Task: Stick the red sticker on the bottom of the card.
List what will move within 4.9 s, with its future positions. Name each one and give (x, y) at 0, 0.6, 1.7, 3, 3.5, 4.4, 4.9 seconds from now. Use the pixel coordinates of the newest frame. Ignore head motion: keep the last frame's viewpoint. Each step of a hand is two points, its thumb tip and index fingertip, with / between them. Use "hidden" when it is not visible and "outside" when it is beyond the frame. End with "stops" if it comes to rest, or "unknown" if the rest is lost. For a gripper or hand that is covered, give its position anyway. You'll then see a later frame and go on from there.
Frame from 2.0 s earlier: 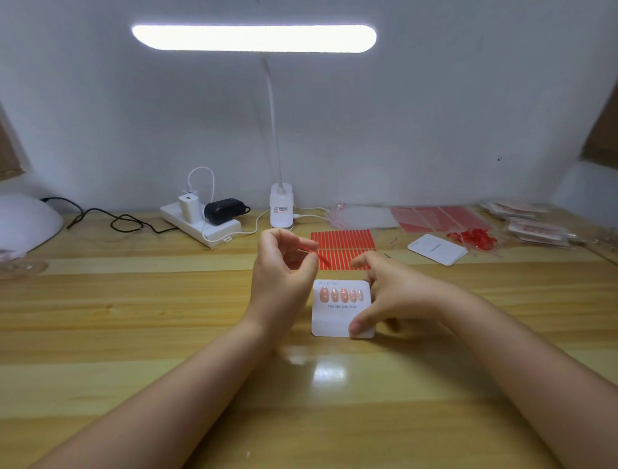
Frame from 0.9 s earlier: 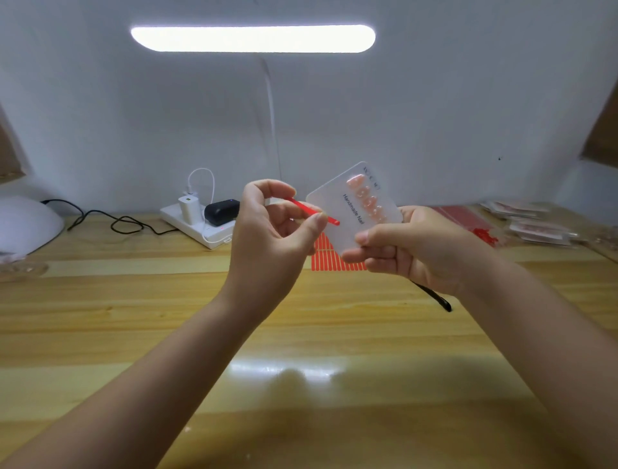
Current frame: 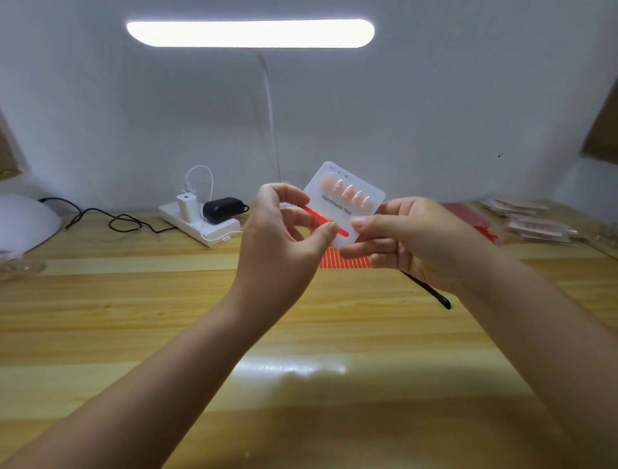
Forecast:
left hand: (338, 221)/(308, 201) (335, 220)/(307, 202) (333, 218)/(306, 201) (334, 223)/(311, 207) (335, 220)/(317, 212) (323, 210)/(323, 206) (321, 210)/(316, 207)
right hand: (348, 223)/(342, 223) (346, 228)/(341, 226) (344, 227)/(338, 226) (344, 230)/(336, 227) (345, 239)/(344, 224) (352, 236)/(355, 223) (352, 236)/(354, 224)

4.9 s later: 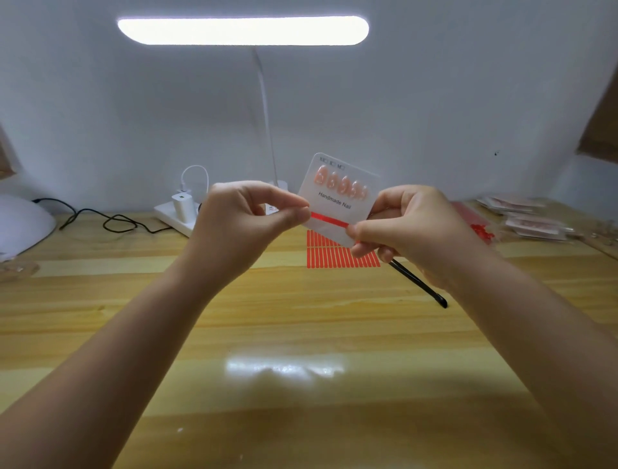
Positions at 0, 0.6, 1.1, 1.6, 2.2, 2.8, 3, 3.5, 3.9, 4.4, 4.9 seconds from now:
white nail display card: (338, 198) (332, 204) (330, 206) (330, 208) (336, 197) (333, 196) (331, 199) (327, 215) (322, 234) (319, 260) (318, 262)
red sticker strip: (329, 219) (325, 222) (323, 225) (324, 226) (328, 215) (327, 216) (326, 218) (309, 232) (323, 250) (321, 274) (319, 276)
left hand: (316, 208)/(310, 206) (304, 206)/(300, 207) (303, 208)/(299, 211) (305, 211)/(300, 213) (305, 199)/(301, 205) (315, 201)/(311, 202) (302, 200)/(312, 205) (334, 227)/(333, 225) (305, 241)/(322, 255) (315, 274)/(322, 272) (295, 280)/(319, 283)
right hand: (348, 235)/(349, 223) (343, 239)/(343, 227) (341, 240)/(342, 227) (341, 241)/(342, 228) (350, 233)/(351, 221) (348, 234)/(348, 219) (348, 232)/(344, 218) (329, 229)/(336, 227) (342, 245)/(333, 249) (331, 276)/(330, 272) (340, 281)/(332, 271)

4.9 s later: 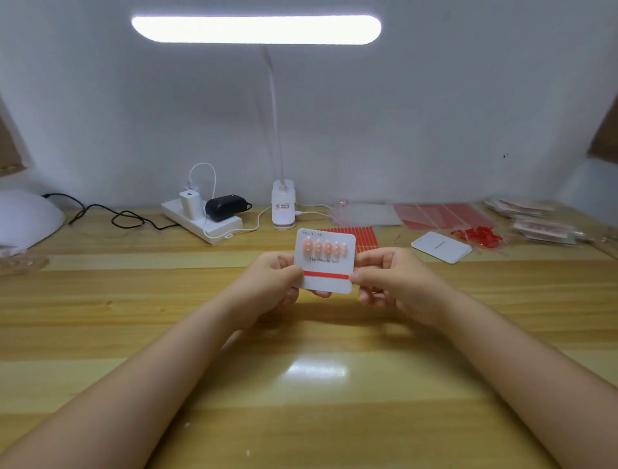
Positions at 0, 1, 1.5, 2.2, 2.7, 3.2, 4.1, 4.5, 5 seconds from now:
left hand: (301, 279)/(325, 282) (331, 278)/(321, 273) (328, 275)/(319, 269) (325, 270)/(317, 274) (329, 274)/(321, 276) (328, 278)/(323, 275) (326, 283)/(320, 283) (322, 287)/(314, 285) (328, 278)/(325, 274)
right hand: (347, 280)/(338, 270) (330, 287)/(322, 271) (333, 287)/(321, 265) stops

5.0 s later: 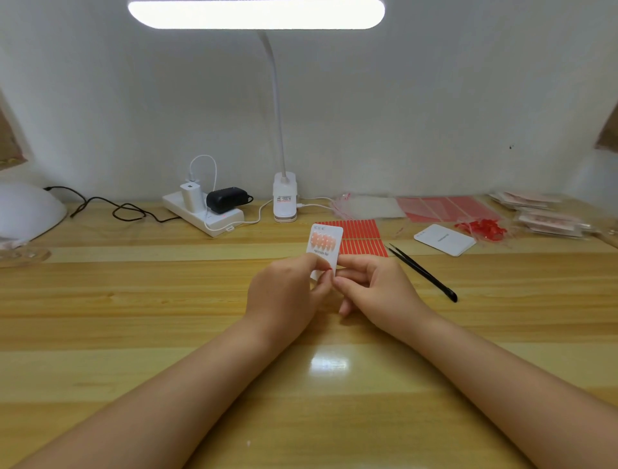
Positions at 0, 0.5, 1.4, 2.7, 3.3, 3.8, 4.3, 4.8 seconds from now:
white nail display card: (323, 250) (321, 250) (318, 245) (308, 247) (321, 249) (316, 273) (322, 288) (322, 288)
red sticker strip: (326, 272) hidden hidden hidden (308, 259) (300, 250) (320, 268) (356, 248)
left hand: (330, 270)/(326, 266) (318, 285)/(310, 287) (331, 265)/(329, 265) (335, 268)/(331, 267) (303, 240)/(297, 242) (294, 235)/(297, 238) (322, 241)/(323, 243) (305, 241)/(319, 224)
right hand: (334, 280)/(322, 255) (333, 282)/(319, 254) (336, 273)/(327, 248) (334, 271)/(331, 253) (347, 274)/(336, 261) (342, 277)/(333, 266) (325, 253)/(324, 262) (350, 242)/(354, 250)

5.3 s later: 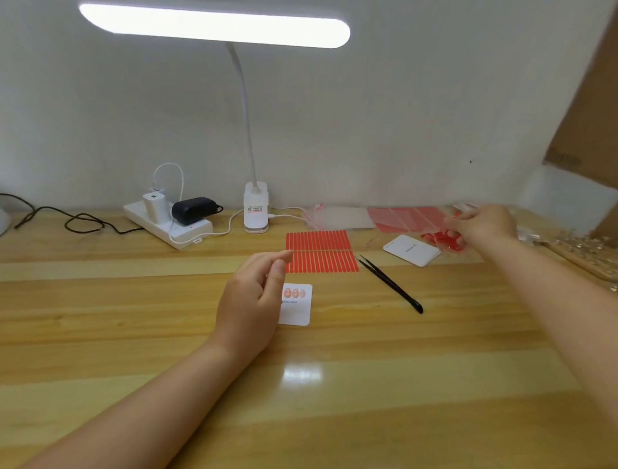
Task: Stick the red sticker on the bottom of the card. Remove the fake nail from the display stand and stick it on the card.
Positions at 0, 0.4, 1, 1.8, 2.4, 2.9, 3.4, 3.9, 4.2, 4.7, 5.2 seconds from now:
white nail display card: (295, 304) (295, 304) (295, 304) (283, 298) (256, 275) (112, 295) (91, 296) (74, 296) (69, 296) (154, 296) (317, 303)
red sticker strip: (373, 262) (408, 259) (452, 256) stops
wooden nail display stand: outside outside outside outside outside outside outside outside outside (121, 245) (301, 254)
pink fake nail: hidden hidden hidden hidden hidden hidden hidden hidden hidden (56, 240) (265, 242)
small metal nail holder peg: hidden hidden hidden hidden hidden hidden hidden hidden hidden (61, 252) (267, 253)
left hand: (276, 262)/(294, 250) (275, 260)/(293, 251) (251, 271)/(264, 253) (260, 274)/(268, 253) (222, 257)/(225, 239) outside outside outside outside (77, 259)/(51, 227) (283, 261)/(256, 241)
right hand: (448, 224)/(451, 230) (470, 225)/(463, 223) (332, 266)/(337, 269) (303, 287)/(308, 278) (281, 264)/(284, 266) (162, 280)/(167, 280) (159, 286)/(161, 288) (160, 288)/(160, 289) (160, 287)/(162, 289) (234, 283)/(233, 283) (339, 297)/(339, 291)

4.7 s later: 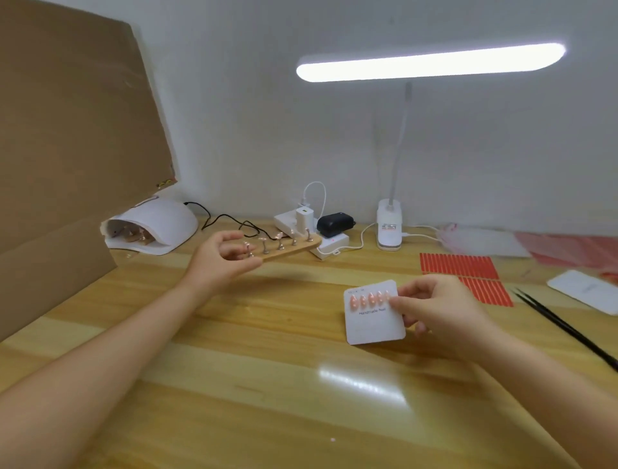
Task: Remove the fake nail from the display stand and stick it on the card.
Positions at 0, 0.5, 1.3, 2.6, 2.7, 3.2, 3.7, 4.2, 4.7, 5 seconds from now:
white nail display card: (374, 312) (487, 339) (461, 362) stops
wooden nail display stand: (280, 251) (453, 280) (460, 305) (468, 312) stops
pink fake nail: (247, 245) (417, 264) (419, 285) (424, 279) (440, 285) (468, 291) (471, 294) hidden hidden hidden
small metal nail holder peg: (249, 254) (417, 275) (419, 295) (425, 288) (441, 292) (469, 299) (474, 303) (482, 292) (428, 290) (425, 293)
left hand: (260, 261)/(243, 234) (435, 285)/(406, 262) (437, 309)/(416, 281) (427, 285)/(424, 257) (445, 291)/(441, 272) (467, 296)/(470, 284) (474, 301)/(473, 290) (412, 266)/(427, 277) (403, 270)/(412, 274) (402, 269)/(412, 274)
right hand: (390, 301)/(391, 302) (507, 335)/(509, 329) (492, 289)/(520, 296) (473, 319)/(475, 333) (471, 312)/(475, 321) (470, 307)/(464, 298) (472, 306)/(470, 303) (477, 297)/(478, 299) (424, 290)/(430, 297) (416, 288)/(424, 297)

